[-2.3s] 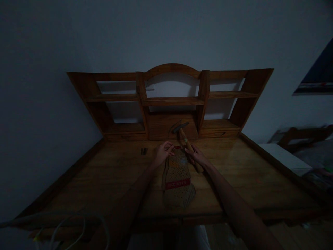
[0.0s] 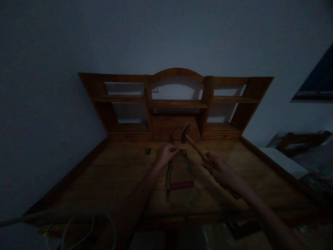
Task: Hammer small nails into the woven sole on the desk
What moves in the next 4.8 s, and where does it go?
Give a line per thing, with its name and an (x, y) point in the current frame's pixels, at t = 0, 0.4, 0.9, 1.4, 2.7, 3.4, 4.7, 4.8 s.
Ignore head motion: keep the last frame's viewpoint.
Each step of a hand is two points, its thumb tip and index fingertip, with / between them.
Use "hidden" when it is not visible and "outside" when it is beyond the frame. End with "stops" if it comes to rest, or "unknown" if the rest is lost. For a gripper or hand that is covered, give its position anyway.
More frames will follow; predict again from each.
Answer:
wooden-handled hammer: (200, 153) (195, 158) (196, 155) (194, 156) (191, 157) (191, 161) (198, 157) (196, 158)
right hand: (203, 162)/(204, 163) (198, 167)/(199, 167) (199, 164)/(201, 165) (196, 167)/(197, 167) (196, 172)/(194, 170) (194, 173)/(193, 169) (201, 168)/(200, 164) (199, 169)/(199, 166)

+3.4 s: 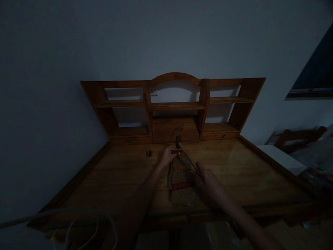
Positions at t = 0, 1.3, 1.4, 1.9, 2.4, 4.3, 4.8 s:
wooden-handled hammer: (190, 160) (197, 157) (196, 158) (194, 160) (193, 161) (204, 156) (205, 156)
right hand: (195, 172)/(193, 169) (200, 167)/(200, 164) (199, 168)/(198, 165) (196, 171)/(197, 167) (196, 171)/(196, 166) (205, 163)/(207, 164) (205, 162)/(206, 164)

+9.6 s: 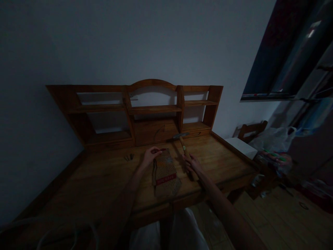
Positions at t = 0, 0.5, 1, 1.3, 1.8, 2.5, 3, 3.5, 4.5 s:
wooden-handled hammer: (185, 150) (185, 150) (185, 150) (185, 150) (185, 150) (183, 149) (178, 154) (174, 153) (171, 157)

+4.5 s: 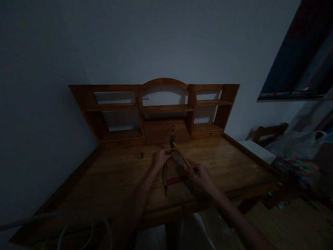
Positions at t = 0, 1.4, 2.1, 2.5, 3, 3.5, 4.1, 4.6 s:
right hand: (187, 168)/(183, 160) (190, 166)/(186, 159) (187, 169)/(182, 161) (188, 169)/(183, 162) (189, 169)/(184, 162) (189, 167)/(186, 162) (191, 162)/(190, 165) (189, 168)/(185, 165)

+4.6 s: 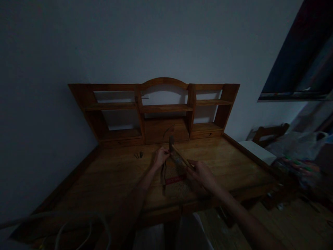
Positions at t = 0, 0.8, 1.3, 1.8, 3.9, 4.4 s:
wooden-handled hammer: (183, 160) (183, 159) (195, 142) (200, 148) hidden hidden
left hand: (171, 153)/(170, 154) (171, 154)/(170, 155) (171, 153)/(169, 146) (171, 156)/(172, 149) unknown
right hand: (187, 168)/(184, 165) (188, 168)/(184, 166) (195, 149)/(193, 149) (200, 148)/(198, 151) unknown

